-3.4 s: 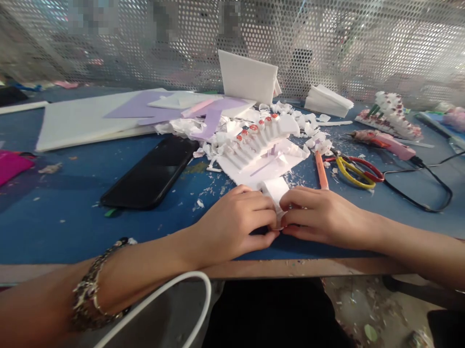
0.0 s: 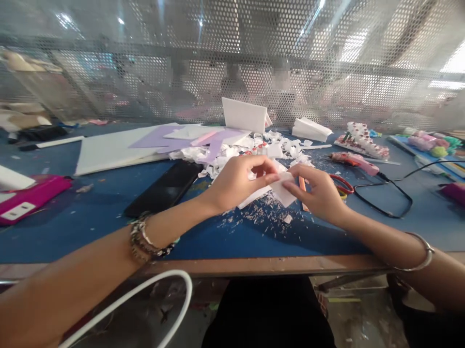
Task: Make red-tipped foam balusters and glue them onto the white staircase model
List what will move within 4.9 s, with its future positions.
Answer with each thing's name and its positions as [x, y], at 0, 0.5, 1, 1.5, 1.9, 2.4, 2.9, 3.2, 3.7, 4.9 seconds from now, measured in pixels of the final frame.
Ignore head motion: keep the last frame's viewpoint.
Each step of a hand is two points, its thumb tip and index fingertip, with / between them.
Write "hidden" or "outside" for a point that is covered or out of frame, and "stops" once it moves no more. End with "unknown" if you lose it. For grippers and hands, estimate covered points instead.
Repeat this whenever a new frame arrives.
white foam strip: [284, 189] [285, 185] [286, 186] [286, 190] [288, 191] [288, 195] [284, 199] [287, 196] [287, 191] [299, 194]
left hand: [282, 179]/[277, 180] [282, 179]/[280, 178] [283, 183]/[284, 182] [283, 186]/[284, 188] [284, 190]/[284, 190] [284, 186]/[285, 184] [284, 185]/[283, 182] [286, 184]/[287, 183] [286, 185]/[284, 186] [285, 188]/[287, 187]

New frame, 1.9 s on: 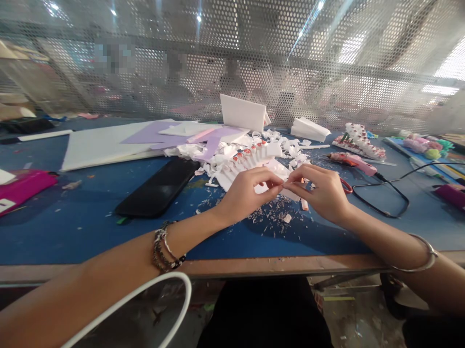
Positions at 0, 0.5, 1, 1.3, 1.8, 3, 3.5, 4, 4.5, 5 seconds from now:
white foam strip: [289, 189] [289, 194] [285, 197] [288, 195] [288, 189] [300, 193] [291, 193] [292, 194] [287, 190] [293, 198]
right hand: [286, 185]/[290, 186] [289, 180]/[290, 183] [287, 181]/[290, 184] [288, 180]/[293, 182] [289, 188]/[285, 179] [290, 181]/[293, 182] [288, 186]/[290, 187] [290, 188]/[291, 181] [294, 196]/[282, 189] [291, 195]/[279, 187]

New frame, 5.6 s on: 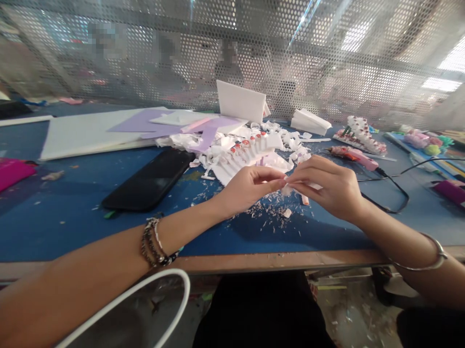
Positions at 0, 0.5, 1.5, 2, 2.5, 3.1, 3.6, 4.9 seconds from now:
white foam strip: [288, 187] [293, 187] [296, 190] [292, 190] [287, 184] [289, 186] [294, 188] [296, 191]
right hand: [293, 186]/[289, 184] [290, 182]/[294, 181] [293, 181]/[297, 180] [293, 187]/[297, 172] [298, 189]/[286, 181] [296, 188]/[286, 183] [294, 184]/[290, 182] [294, 182]/[298, 182]

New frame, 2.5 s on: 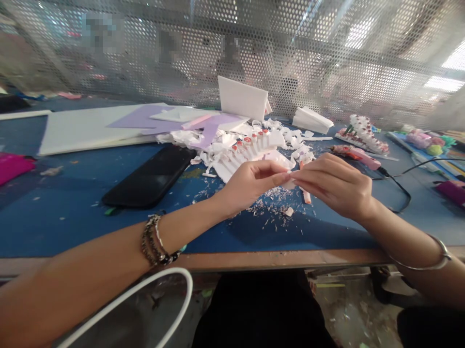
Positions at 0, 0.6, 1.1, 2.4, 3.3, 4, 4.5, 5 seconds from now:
white foam strip: [290, 183] [293, 184] [297, 186] [300, 190] [298, 193] [294, 185] [296, 187] [302, 186]
left hand: [293, 177]/[291, 179] [291, 177]/[290, 181] [294, 179]/[293, 180] [292, 180]/[294, 173] [291, 175]/[288, 176] [295, 181]/[291, 182] [297, 186]/[297, 181] [293, 180]/[298, 173]
right hand: [302, 188]/[290, 180] [299, 186]/[289, 181] [297, 182]/[294, 180] [297, 181]/[302, 180] [296, 188]/[291, 182] [299, 182]/[296, 183] [296, 180]/[299, 181] [300, 176]/[300, 178]

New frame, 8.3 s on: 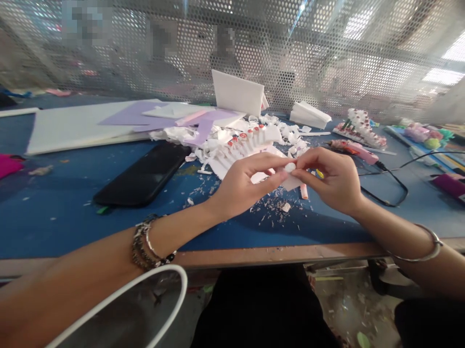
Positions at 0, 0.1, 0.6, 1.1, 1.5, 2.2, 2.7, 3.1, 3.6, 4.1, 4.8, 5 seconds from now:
left hand: [287, 175]/[298, 164] [288, 177]/[298, 164] [289, 176]/[294, 167] [289, 178]/[297, 169] [286, 181]/[295, 171] [284, 180]/[291, 165] [286, 176]/[292, 173] [287, 180]/[298, 171] [288, 174]/[285, 173] [291, 179]/[287, 178] [290, 181]/[295, 170] [288, 178]/[296, 162]
right hand: [292, 173]/[296, 175] [292, 175]/[296, 174] [293, 184]/[288, 174] [297, 181]/[291, 178] [293, 179]/[299, 178] [297, 176]/[299, 175] [295, 180]/[298, 179] [295, 181]/[299, 178] [294, 185]/[290, 175] [297, 182]/[292, 182] [293, 180]/[297, 179] [297, 176]/[295, 176]

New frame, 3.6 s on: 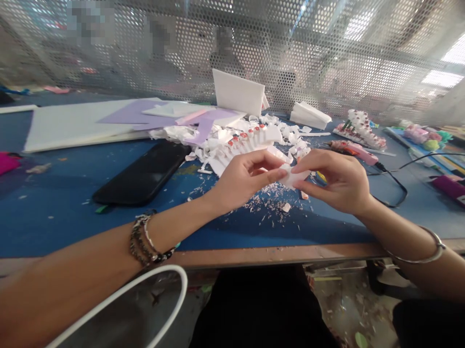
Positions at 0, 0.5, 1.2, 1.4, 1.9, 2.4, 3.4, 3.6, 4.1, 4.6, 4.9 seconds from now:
white foam strip: [292, 177] [289, 179] [288, 174] [289, 173] [274, 332] [274, 275] [277, 159] [282, 163] [282, 170] [293, 150] [295, 156]
left hand: [289, 174]/[286, 172] [292, 179]/[287, 178] [290, 181]/[296, 170] [289, 177]/[297, 162] [278, 178]/[285, 177] [277, 183]/[285, 191] [276, 163]/[274, 160] [272, 169]/[274, 163] [281, 171]/[284, 161] [272, 166]/[266, 178] [272, 184]/[274, 188]
right hand: [295, 185]/[291, 175] [298, 182]/[292, 182] [294, 180]/[297, 178] [298, 176]/[296, 176] [287, 181]/[292, 181] [273, 282]/[269, 277] [272, 163]/[278, 161] [283, 156]/[286, 157] [282, 158]/[283, 154] [313, 130]/[316, 128] [313, 133]/[315, 130]

